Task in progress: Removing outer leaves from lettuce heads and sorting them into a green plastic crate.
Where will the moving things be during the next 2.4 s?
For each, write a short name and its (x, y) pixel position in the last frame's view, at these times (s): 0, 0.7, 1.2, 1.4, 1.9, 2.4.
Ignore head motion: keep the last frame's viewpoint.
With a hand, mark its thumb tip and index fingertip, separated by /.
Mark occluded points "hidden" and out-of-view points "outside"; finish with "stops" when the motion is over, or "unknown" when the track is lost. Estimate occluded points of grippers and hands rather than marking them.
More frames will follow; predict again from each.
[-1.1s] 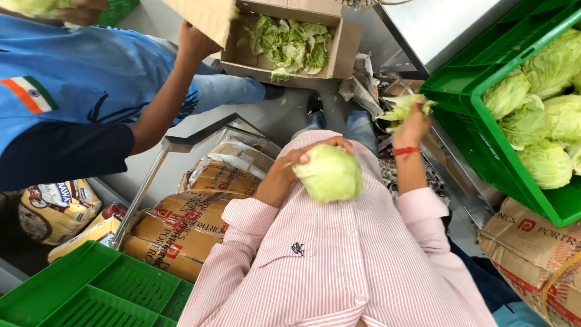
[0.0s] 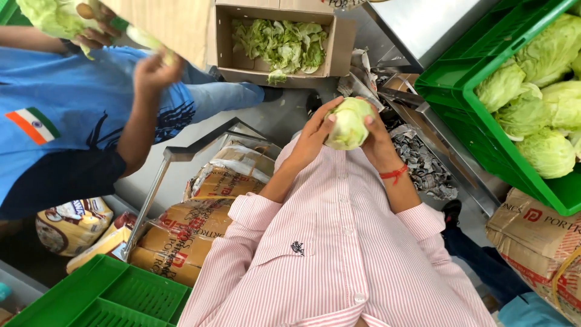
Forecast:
pale green lettuce head: (350, 124) (388, 123) (405, 120) (412, 121) (443, 142) (440, 176)
pale lettuce leaf: hidden hidden (370, 104) (371, 130) (291, 61) hidden
left hand: (330, 116)/(339, 100) (341, 113)/(340, 105) (360, 112)/(366, 110) (364, 121)/(370, 120) (274, 56)/(287, 58) (320, 78)/(317, 77)
right hand: (368, 116)/(356, 102) (423, 124)/(388, 91) (435, 130)/(407, 93) (450, 130)/(417, 90) (487, 158)/(455, 115) (473, 189)/(464, 156)

